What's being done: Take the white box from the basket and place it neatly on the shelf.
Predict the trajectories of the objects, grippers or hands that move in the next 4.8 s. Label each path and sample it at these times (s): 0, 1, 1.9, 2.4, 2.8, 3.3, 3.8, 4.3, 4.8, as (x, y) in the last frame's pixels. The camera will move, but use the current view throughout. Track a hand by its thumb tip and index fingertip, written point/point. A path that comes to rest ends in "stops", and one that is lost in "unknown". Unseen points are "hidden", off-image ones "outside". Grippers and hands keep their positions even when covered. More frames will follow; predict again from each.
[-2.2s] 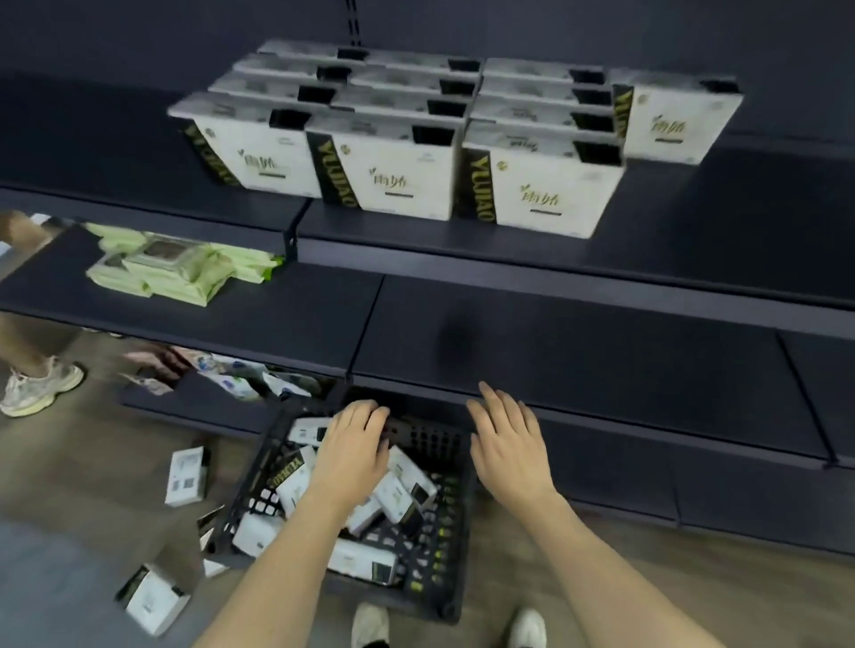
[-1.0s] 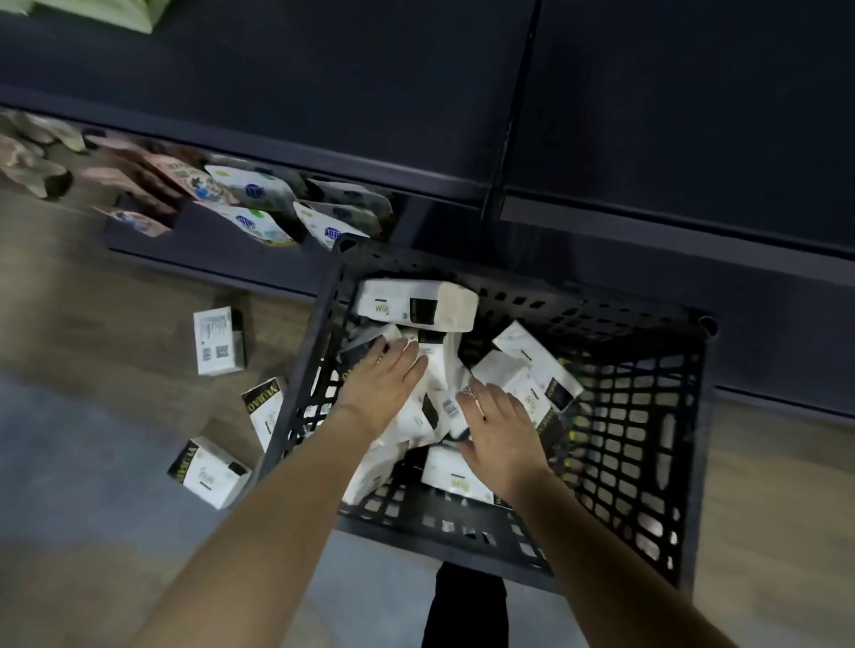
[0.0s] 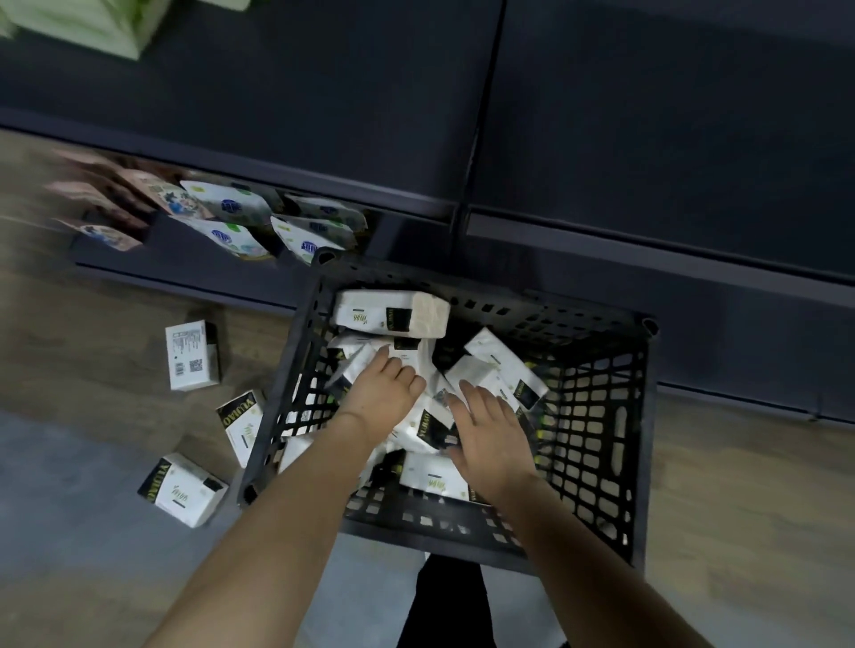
left hand: (390, 402)/(413, 366) outside unknown
right hand: (453, 463)/(455, 405) outside unknown

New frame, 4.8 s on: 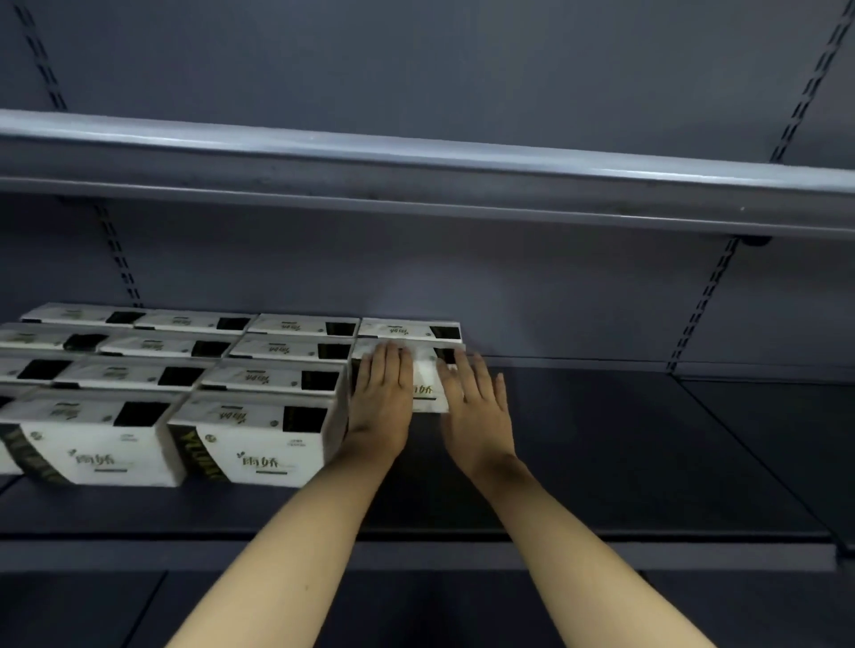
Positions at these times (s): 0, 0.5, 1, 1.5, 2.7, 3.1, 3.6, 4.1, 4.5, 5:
white tissue pack with black and gold trim: outside outside outside outside outside outside outside outside outside (441, 566)
left hand: (395, 397)/(403, 332) (415, 499)/(390, 445) (321, 639)/(318, 579) outside outside outside outside outside outside (420, 581)/(420, 477)
right hand: (455, 417)/(445, 360) (439, 508)/(446, 469) (373, 627)/(374, 568) outside outside outside outside outside outside (538, 630)/(539, 518)

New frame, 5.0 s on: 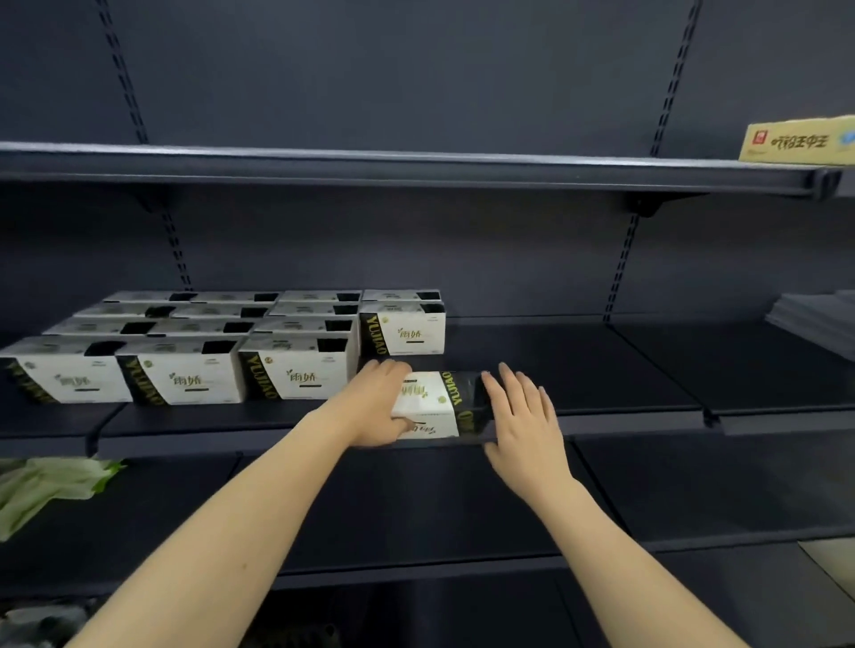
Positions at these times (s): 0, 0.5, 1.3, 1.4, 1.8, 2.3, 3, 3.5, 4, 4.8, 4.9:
white tissue pack with black and gold trim: (430, 406) (422, 363) (426, 372) (426, 372) (446, 380) (444, 380) (426, 364) (426, 365) (428, 382) (415, 336) (418, 346)
left hand: (418, 418)/(414, 363) (420, 370)/(417, 321) (434, 371)/(416, 338) (434, 372)/(416, 339) (468, 373)/(437, 359) (445, 327)/(501, 321) (425, 371)/(420, 332) (426, 401)/(406, 351) (428, 393)/(416, 354) (409, 362)/(418, 322) (417, 367)/(422, 316)
right hand: (496, 454)/(490, 379) (463, 405)/(468, 344) (465, 389)/(472, 343) (467, 388)/(473, 343) (485, 387)/(495, 354) (501, 404)/(510, 373) (496, 354)/(497, 330) (450, 356)/(448, 348) (443, 391)/(448, 366) (446, 349)/(463, 308) (440, 344)/(456, 310)

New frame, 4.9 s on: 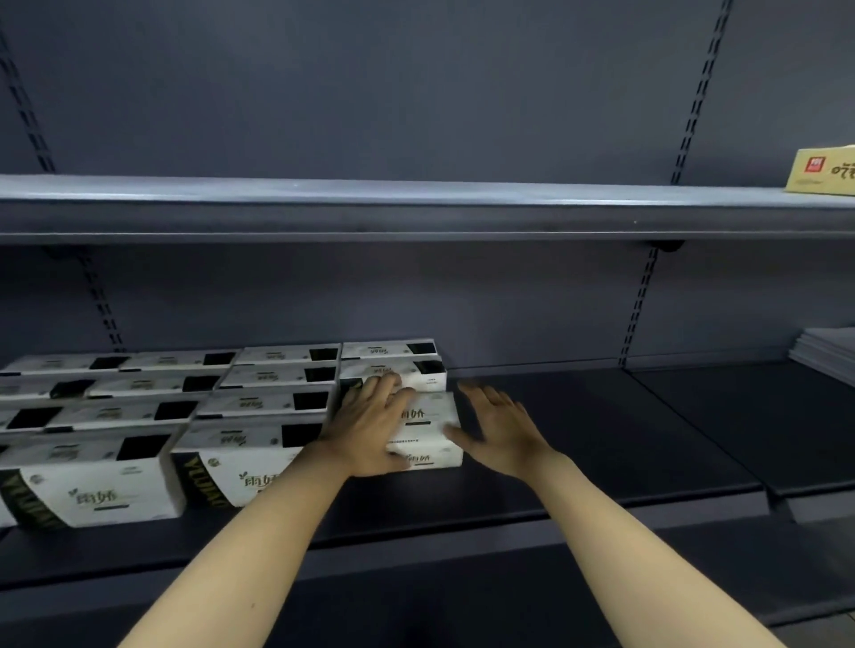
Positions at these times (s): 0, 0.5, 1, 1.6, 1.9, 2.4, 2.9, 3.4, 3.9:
white tissue pack with black and gold trim: (414, 429) (414, 432) (415, 433) (407, 427) (402, 415) (402, 412) (398, 420) stops
left hand: (414, 455)/(417, 385) (420, 450)/(404, 391) (417, 458)/(417, 373) (391, 474)/(397, 409) (381, 452)/(388, 402) (383, 443)/(390, 397) (412, 505)/(406, 441) outside outside
right hand: (443, 424)/(459, 375) (423, 433)/(430, 389) (423, 448)/(429, 385) (430, 461)/(434, 402) (420, 455)/(418, 391) (421, 427)/(420, 372) (434, 488)/(439, 433) outside outside

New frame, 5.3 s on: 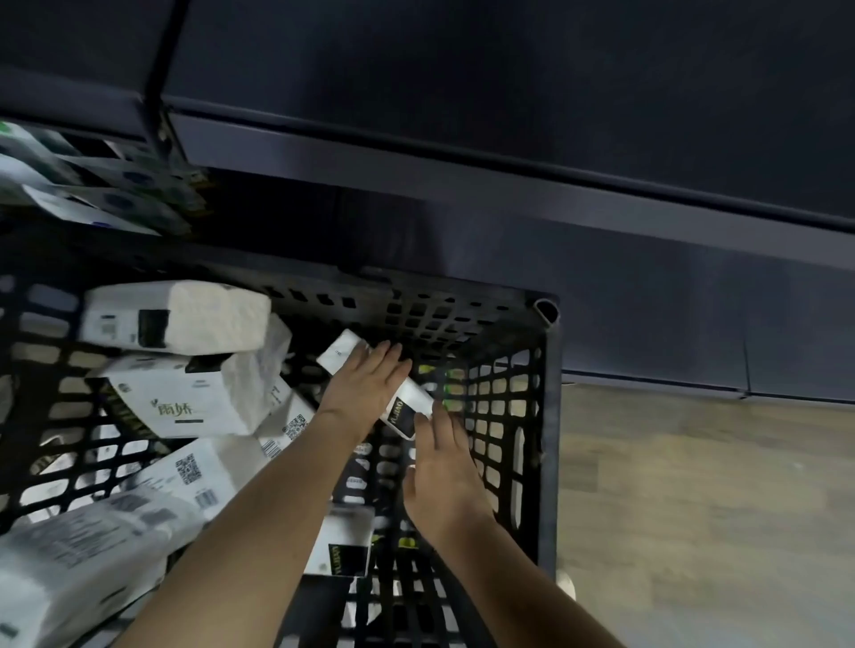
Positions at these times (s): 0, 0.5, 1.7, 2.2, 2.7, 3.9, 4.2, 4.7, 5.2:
white tissue pack with black and gold trim: (378, 383) (374, 408) hidden hidden hidden hidden hidden hidden hidden
left hand: (380, 387)/(413, 343) (360, 433)/(385, 373) unknown

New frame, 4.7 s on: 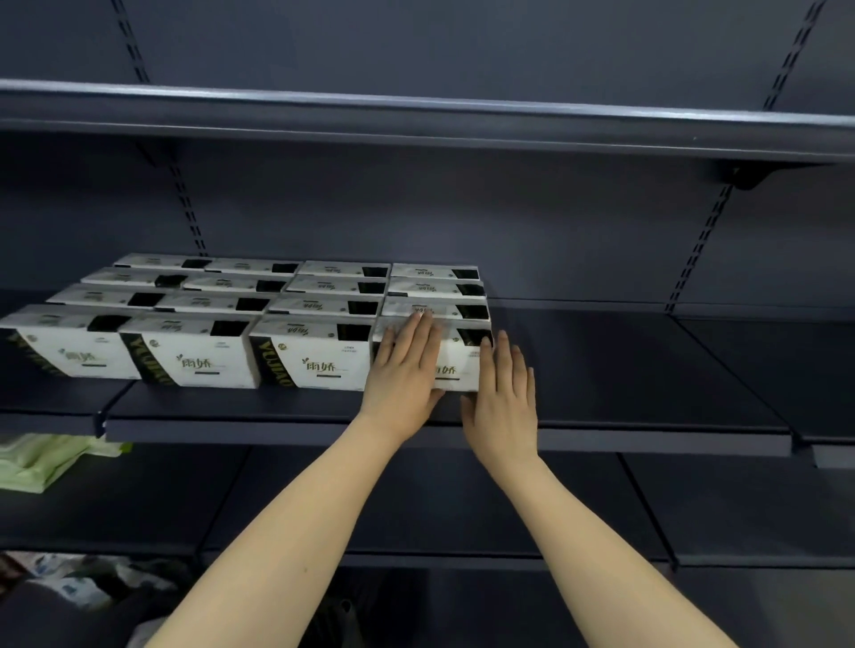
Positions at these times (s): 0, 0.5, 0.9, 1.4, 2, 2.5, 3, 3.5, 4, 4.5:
white tissue pack with black and gold trim: (165, 638) (165, 638) (165, 638) (165, 638) (165, 638) (165, 638) (165, 638) (168, 633) (156, 635) (97, 616)
left hand: (442, 380)/(432, 312) (356, 614)/(363, 519) outside/(284, 589) outside/(194, 601) outside outside outside/(139, 609) outside/(174, 603) (155, 645)/(171, 605) (101, 622)/(130, 574)
right hand: (467, 408)/(488, 347) (450, 569)/(451, 491) (402, 632)/(385, 555) outside/(288, 584) outside outside outside outside outside outside/(185, 593)

